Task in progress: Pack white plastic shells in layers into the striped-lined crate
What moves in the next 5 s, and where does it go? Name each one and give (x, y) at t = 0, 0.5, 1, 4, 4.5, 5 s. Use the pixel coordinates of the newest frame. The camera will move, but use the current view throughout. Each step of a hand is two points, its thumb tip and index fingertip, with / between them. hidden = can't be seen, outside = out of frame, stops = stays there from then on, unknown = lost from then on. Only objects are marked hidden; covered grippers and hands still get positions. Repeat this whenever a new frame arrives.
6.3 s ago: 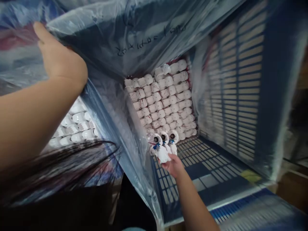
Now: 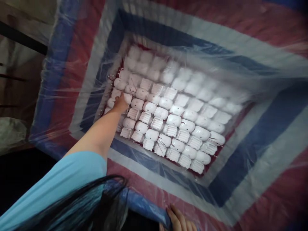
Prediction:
left hand: (126, 106)/(122, 92) (131, 110)/(116, 98) unknown

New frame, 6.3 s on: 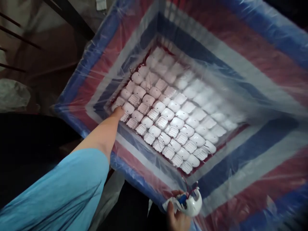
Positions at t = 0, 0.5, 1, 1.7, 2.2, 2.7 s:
white plastic shell with wires: hidden (188, 201) (188, 178) (116, 105) (120, 102) (122, 109)
left hand: (125, 110)/(123, 109) (142, 114)/(136, 107) (185, 193)/(181, 166) (116, 102)/(117, 101) (124, 108)/(114, 97) (152, 120)/(144, 104)

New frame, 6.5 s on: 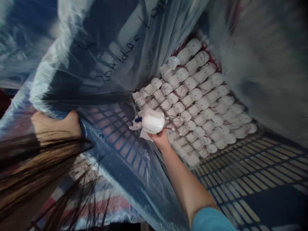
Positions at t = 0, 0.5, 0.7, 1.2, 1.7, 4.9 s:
white plastic shell with wires: (138, 123) (99, 186) (80, 218) outside outside hidden
white plastic shell with wires: (149, 116) (112, 170) (93, 197) outside outside (95, 132)
white plastic shell with wires: (152, 125) (116, 179) (97, 207) outside outside (104, 126)

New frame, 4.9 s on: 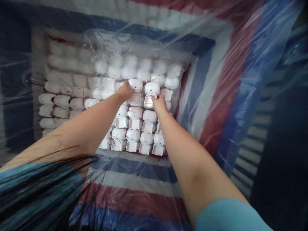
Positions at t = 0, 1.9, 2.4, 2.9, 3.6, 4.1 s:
white plastic shell with wires: hidden hidden hidden hidden (164, 89) (153, 92)
left hand: (134, 90)/(129, 83) outside outside outside (178, 89)/(162, 84) (168, 96)/(164, 93)

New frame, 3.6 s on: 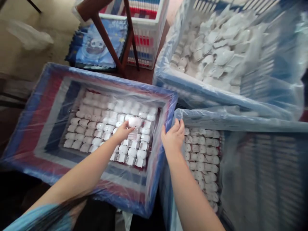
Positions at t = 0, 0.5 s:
left hand: (137, 128)/(135, 124) (146, 126)/(145, 124)
right hand: (165, 127)/(176, 120) (173, 127)/(183, 119)

